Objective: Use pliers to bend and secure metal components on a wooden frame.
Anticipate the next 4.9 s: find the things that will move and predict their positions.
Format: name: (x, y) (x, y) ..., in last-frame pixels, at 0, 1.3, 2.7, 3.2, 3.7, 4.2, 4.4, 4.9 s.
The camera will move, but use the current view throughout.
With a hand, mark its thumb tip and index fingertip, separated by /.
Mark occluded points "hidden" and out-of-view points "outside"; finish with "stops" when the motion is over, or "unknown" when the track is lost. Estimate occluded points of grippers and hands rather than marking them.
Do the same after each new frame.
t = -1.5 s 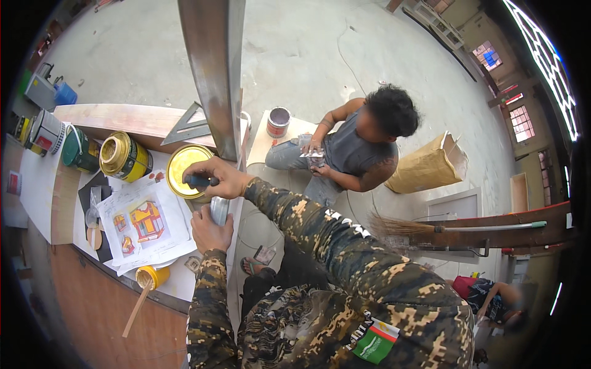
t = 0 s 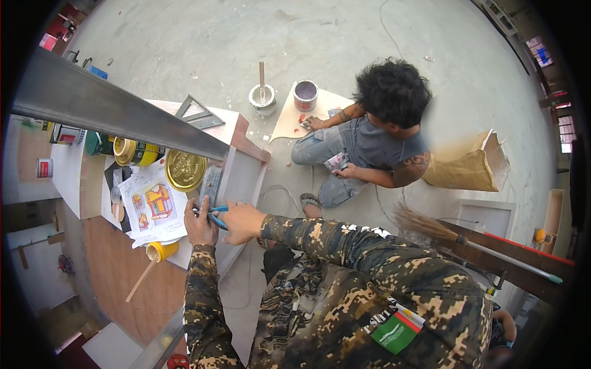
blue-handled pliers: (213, 216) (219, 208) (231, 193) (219, 211) (229, 205) (231, 191) (228, 204) (231, 190)
left hand: (210, 212)/(206, 194) (198, 219)/(194, 204) (196, 221)/(194, 207) (198, 221)/(195, 209) (200, 222)/(196, 211) stops
right hand: (230, 237)/(226, 224) (235, 225)/(219, 220) (248, 187)/(239, 202) (237, 225)/(219, 223) (247, 212)/(233, 217) (245, 185)/(241, 199) (243, 211)/(233, 217) (247, 182)/(242, 197)

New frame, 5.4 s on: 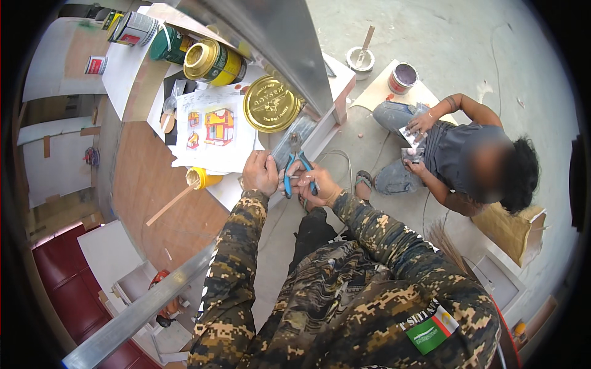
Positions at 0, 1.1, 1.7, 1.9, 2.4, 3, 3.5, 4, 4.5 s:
blue-handled pliers: (296, 157) (315, 149) (312, 153) (316, 145) (303, 154) (299, 157) (312, 153) (321, 145) (301, 155)
right hand: (303, 179)/(290, 173) (334, 155)/(321, 162) (332, 162)/(314, 168) (338, 148)/(326, 159) (319, 172)/(301, 172) (303, 176)/(290, 172) (331, 160)/(317, 163) (340, 138)/(328, 149) (311, 176)/(295, 171)

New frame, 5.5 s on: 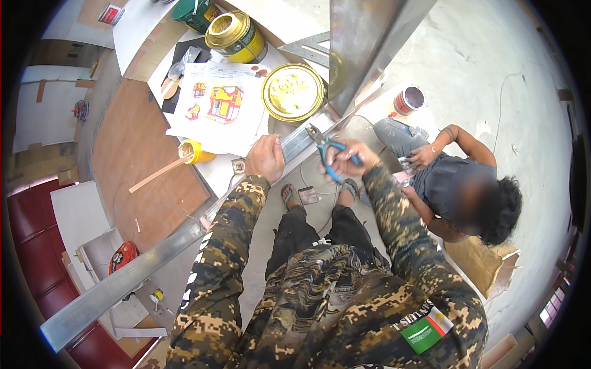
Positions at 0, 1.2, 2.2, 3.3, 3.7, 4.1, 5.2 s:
blue-handled pliers: (324, 147) (331, 142) (316, 150) (327, 179) (340, 170) (337, 156) (327, 100)
left hand: (276, 138)/(277, 136) (281, 139)/(281, 138) (277, 140)/(278, 138) (281, 139)/(277, 130) (301, 154)/(288, 128) (327, 156)/(329, 144) (327, 93)/(327, 85)
right hand: (345, 155)/(331, 161) (353, 147)/(344, 159) (327, 165)/(315, 168) (329, 198)/(331, 193) (350, 190)/(350, 185) (330, 171)/(336, 149) (336, 113)/(343, 108)

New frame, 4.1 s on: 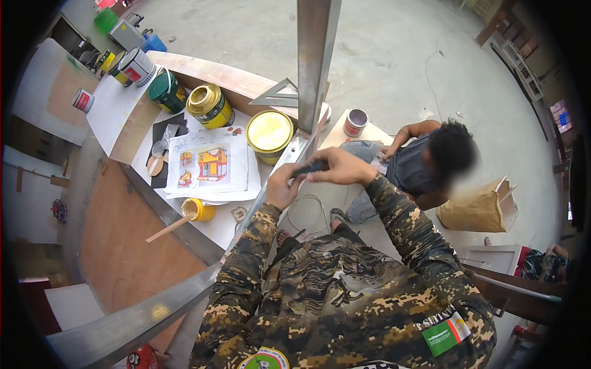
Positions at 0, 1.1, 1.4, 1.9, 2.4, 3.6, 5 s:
blue-handled pliers: (309, 168) (288, 135) (291, 133) (294, 131) (294, 131) (297, 136) (295, 145)
left hand: (302, 176)/(300, 166) (286, 132)/(284, 127) (287, 131)/(287, 124) (289, 132)/(281, 116) (288, 132)/(282, 113) (285, 150)/(271, 138) (291, 192)/(269, 181)
right hand: (308, 179)/(307, 165) (297, 138)/(301, 134) (297, 139)/(302, 135) (296, 131)/(298, 115) (299, 141)/(292, 125) (299, 143)/(289, 121) (305, 151)/(284, 130)

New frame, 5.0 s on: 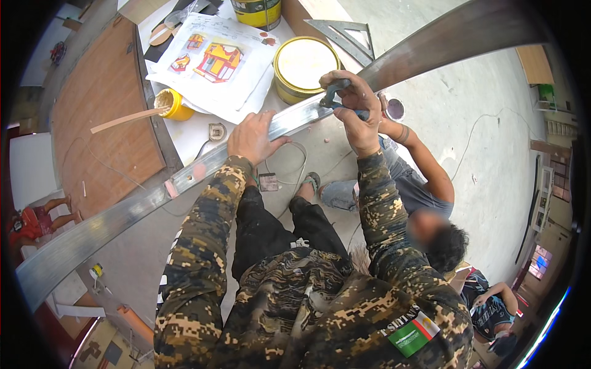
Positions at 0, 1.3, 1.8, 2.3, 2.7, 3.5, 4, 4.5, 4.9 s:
blue-handled pliers: (334, 98) (338, 103) (315, 90) (333, 103) (332, 99) (341, 103) (336, 101) (336, 104) (340, 113)
right hand: (340, 112)/(335, 72) (332, 110)/(331, 99) (326, 98)/(304, 93) (343, 117)/(336, 100) (345, 104)/(339, 93) (348, 112)/(344, 84) (339, 109)/(327, 94) (342, 111)/(330, 85) (340, 119)/(357, 87)

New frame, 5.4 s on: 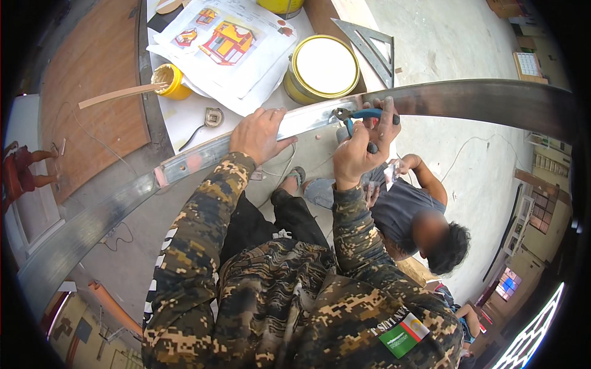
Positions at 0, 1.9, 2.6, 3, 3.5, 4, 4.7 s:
blue-handled pliers: (355, 118) (347, 101) (357, 118) (356, 117) (352, 114) stops
right hand: (359, 124)/(389, 99) (355, 110)/(339, 75) (361, 124)/(384, 92) (360, 126)/(379, 92) (358, 130)/(354, 97) (359, 124)/(368, 84) (362, 122)/(377, 77)

